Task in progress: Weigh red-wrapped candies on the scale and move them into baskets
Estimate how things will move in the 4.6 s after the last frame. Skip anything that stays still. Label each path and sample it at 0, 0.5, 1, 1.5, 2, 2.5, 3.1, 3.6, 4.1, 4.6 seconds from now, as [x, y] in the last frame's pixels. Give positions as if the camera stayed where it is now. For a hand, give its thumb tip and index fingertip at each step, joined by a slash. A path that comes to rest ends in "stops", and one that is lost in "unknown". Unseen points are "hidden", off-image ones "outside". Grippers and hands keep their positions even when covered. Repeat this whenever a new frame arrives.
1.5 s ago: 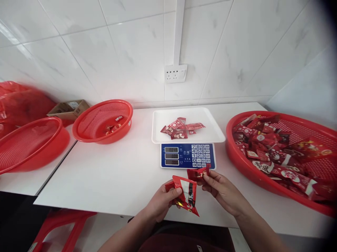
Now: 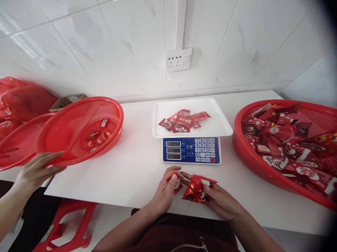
large red and white candy packet: [201, 190] [193, 197] [198, 191] [197, 194] stops
dark red candy packet: [181, 129] [181, 129] [181, 129] [181, 129] [181, 129] [181, 129] [181, 129] [181, 127] [171, 119] [133, 132]
red plastic basket: [21, 142] [21, 142] [88, 124] [110, 127] stops
bunch of red candies: [183, 120] [183, 120] [183, 120] [183, 120] [183, 120] [184, 118] [125, 122] [113, 131] stops
left hand: [175, 173]/[185, 179] [186, 178]/[188, 169] [118, 138]/[108, 129] [136, 143]/[128, 135] [182, 123]/[173, 109] [193, 119]/[188, 110] [136, 108]/[131, 103] [183, 131]/[175, 125] [164, 122]/[169, 121] [184, 125]/[182, 109]
right hand: [202, 183]/[186, 176] [197, 193]/[180, 185] [197, 180]/[188, 183] [194, 183]/[187, 186] [194, 184]/[186, 185] [195, 186]/[184, 183] [194, 186]/[185, 187] [195, 185]/[187, 186] [194, 186]/[188, 188] [193, 187]/[184, 187]

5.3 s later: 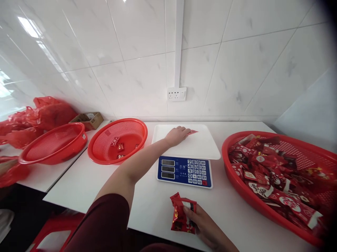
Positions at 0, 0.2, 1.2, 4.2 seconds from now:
large red and white candy packet: [184, 216] [185, 216] [187, 198] [172, 139]
bunch of light red candies: [190, 132] [169, 119] [119, 142] hidden
left hand: [188, 135]/[191, 132] [166, 124]/[170, 121] [149, 162]/[151, 154] [186, 205]/[187, 201]
right hand: [184, 205]/[176, 205] [182, 204]/[174, 203] [182, 191]/[176, 188] [279, 171]/[280, 170]

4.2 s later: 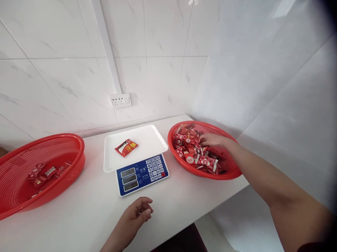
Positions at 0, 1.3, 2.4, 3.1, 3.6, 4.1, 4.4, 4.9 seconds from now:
red candy packet with cream label: hidden hidden [155, 201] [134, 151] [134, 157] stops
red candy with white print: hidden hidden hidden [130, 213] [133, 211] [139, 211] [136, 201] [115, 156]
small red candy: hidden hidden hidden [134, 220] [137, 218] [145, 213] [152, 204] [152, 201]
left hand: [152, 210]/[153, 203] [155, 216]/[156, 209] [145, 202]/[148, 191] [126, 215]/[130, 210] [129, 213]/[134, 208] [139, 211]/[141, 208] [136, 200]/[137, 195] [121, 160]/[114, 147]
right hand: [198, 146]/[199, 145] [196, 148]/[196, 144] [149, 208]/[141, 211] [130, 141]/[133, 141] [140, 143]/[138, 139] [143, 214]/[142, 208] [148, 202]/[146, 199] [152, 199]/[149, 195]

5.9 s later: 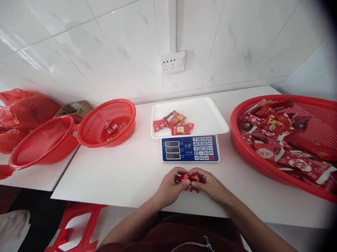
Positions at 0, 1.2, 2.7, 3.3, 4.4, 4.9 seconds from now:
red plastic basket: [44, 141] [44, 141] [44, 141] [37, 144] [115, 186] [113, 194]
left hand: [192, 180]/[188, 176] [172, 139]/[171, 133] [141, 143]/[136, 135] [70, 147]/[52, 145] [145, 140]/[143, 127] unknown
right hand: [189, 182]/[188, 178] [193, 178]/[190, 173] [190, 182]/[180, 172] [192, 177]/[183, 168] [191, 185]/[181, 173] [191, 182]/[182, 171]

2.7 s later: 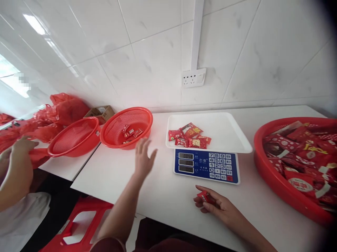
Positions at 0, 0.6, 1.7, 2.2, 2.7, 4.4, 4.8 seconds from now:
red plastic basket: [75, 137] [71, 137] [131, 187] [129, 193] [129, 193] [130, 134] [140, 132]
red plastic basket: [126, 128] [126, 128] [126, 128] hidden hidden [60, 149] [60, 149]
left hand: [156, 150]/[152, 141] [93, 144]/[81, 140] [160, 147]/[159, 134] unknown

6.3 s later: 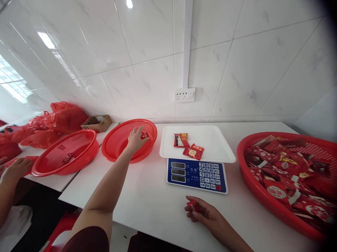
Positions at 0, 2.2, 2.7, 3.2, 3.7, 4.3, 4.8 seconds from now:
red candy with white print: [144, 135] [138, 146] stops
small red candy: [193, 205] [188, 148] stops
red and gold candy packet: hidden hidden hidden [301, 156] [197, 144] stops
right hand: [193, 210]/[184, 197] [216, 164]/[212, 147] unknown

